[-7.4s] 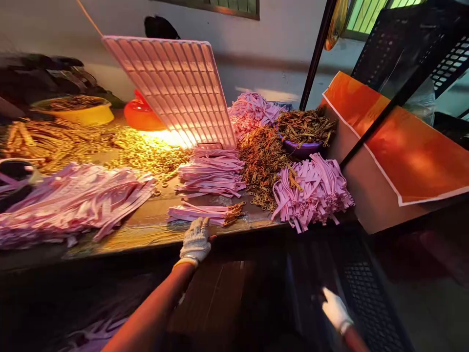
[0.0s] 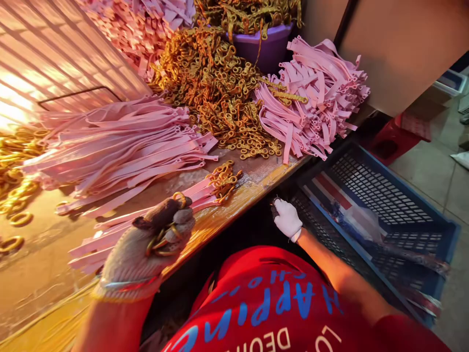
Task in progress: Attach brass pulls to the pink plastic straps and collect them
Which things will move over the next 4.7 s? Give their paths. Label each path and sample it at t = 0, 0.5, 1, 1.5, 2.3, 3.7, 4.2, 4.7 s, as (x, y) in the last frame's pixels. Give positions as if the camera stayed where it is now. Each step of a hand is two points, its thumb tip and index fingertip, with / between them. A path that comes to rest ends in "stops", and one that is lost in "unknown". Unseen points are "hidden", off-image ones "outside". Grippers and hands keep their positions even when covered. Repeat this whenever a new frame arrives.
handful of brass rings: (164, 240) (174, 238) (184, 241) (210, 230) hidden hidden (183, 165) hidden
brass pull: hidden hidden hidden (294, 191) (243, 203) (236, 151) (223, 140) (150, 167)
left hand: (172, 210)/(179, 207) (187, 207)/(191, 205) (198, 214)/(198, 212) (226, 204)/(224, 208) (237, 212)/(236, 221) (191, 162)/(200, 152) (181, 157)/(188, 153) (156, 174)/(164, 192)

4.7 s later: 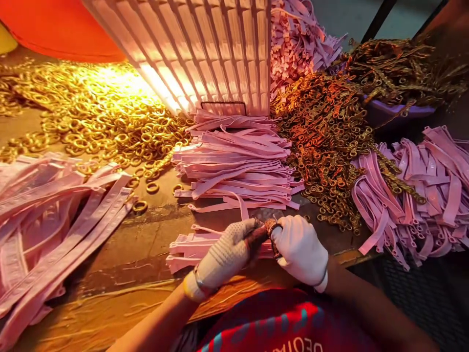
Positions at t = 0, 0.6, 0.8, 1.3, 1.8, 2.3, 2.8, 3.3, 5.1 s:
handful of brass rings: hidden hidden hidden (234, 256) (248, 244) (268, 258) (274, 247) hidden hidden
pink plastic strap: (243, 209) (241, 205) (239, 209) (232, 222) hidden hidden hidden hidden hidden
pink plastic strap: hidden hidden hidden hidden hidden hidden hidden (226, 197) (228, 230)
brass pull: (270, 226) (273, 226) (278, 231) (298, 226) (298, 226) hidden hidden hidden hidden
brass pull: hidden hidden hidden hidden (332, 181) (289, 237) (293, 225) (298, 216) (296, 233)
left hand: (269, 230)/(263, 244) (267, 238)/(269, 245) (265, 243)/(269, 247) (249, 219)/(255, 228) (266, 214)/(266, 231) (292, 228)/(286, 242) (289, 219)/(283, 232) (275, 183)/(278, 183) (218, 235)/(216, 232)
right hand: (278, 232)/(277, 236) (283, 241)/(280, 239) (282, 242)/(280, 241) (320, 194)/(316, 194) (335, 201)/(325, 191) (295, 233)/(295, 238) (294, 244)/(287, 236) (304, 240)/(292, 221) (311, 236)/(304, 231)

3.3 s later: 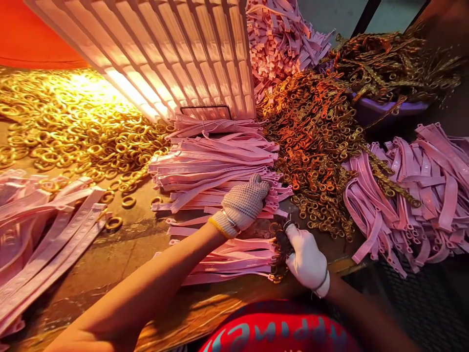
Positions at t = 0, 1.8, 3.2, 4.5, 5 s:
handful of brass rings: hidden hidden (245, 292) (242, 290) (248, 262)
pink plastic strap: (211, 207) (210, 246) stops
brass pull: (287, 226) (285, 245) hidden hidden hidden
brass pull: hidden hidden (275, 251) (272, 247) (280, 230)
left hand: (261, 192)/(266, 191) (191, 258)/(190, 253) (268, 260)/(270, 267) (266, 255)/(259, 274) (269, 229)/(266, 239)
right hand: (293, 253)/(280, 231) (301, 247)/(294, 242) (265, 273)/(262, 251) (270, 261)/(271, 251) (276, 245)/(273, 244)

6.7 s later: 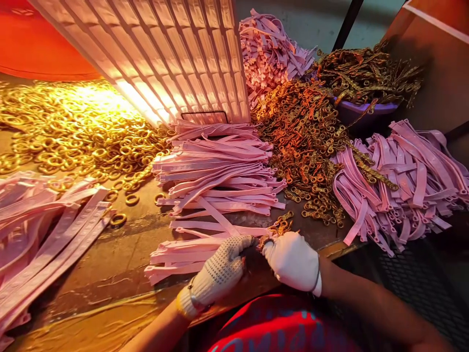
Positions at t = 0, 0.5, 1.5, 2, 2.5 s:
handful of brass rings: hidden (187, 270) (249, 260) (246, 266) (233, 250)
pink plastic strap: (219, 218) (193, 240) stops
brass pull: (263, 241) (282, 228) hidden hidden hidden
brass pull: hidden hidden (274, 232) (270, 233) (288, 225)
left hand: (249, 258)/(259, 254) (205, 229)/(214, 233) (266, 229)/(271, 229) (267, 241)/(271, 241) (251, 223)/(257, 223)
right hand: (270, 252)/(269, 254) (311, 221)/(306, 220) (274, 243)/(262, 220) (268, 239)/(262, 216) (269, 254)/(259, 237)

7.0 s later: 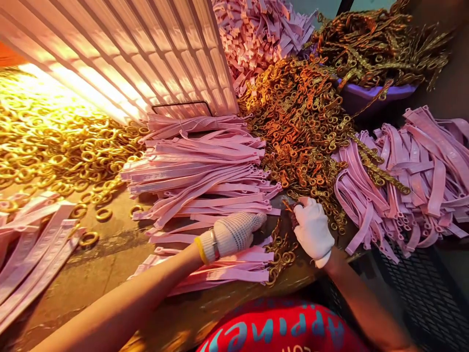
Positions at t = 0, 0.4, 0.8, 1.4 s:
handful of brass rings: hidden (234, 260) (244, 281) hidden
brass pull: (289, 204) (298, 209) (272, 245) (270, 239)
left hand: (261, 231)/(261, 231) (263, 234)/(259, 242) (274, 258)/(263, 269) (265, 265)/(261, 262)
right hand: (305, 220)/(296, 216) (305, 224)/(298, 215) (280, 249)/(276, 251) (267, 264)/(272, 264)

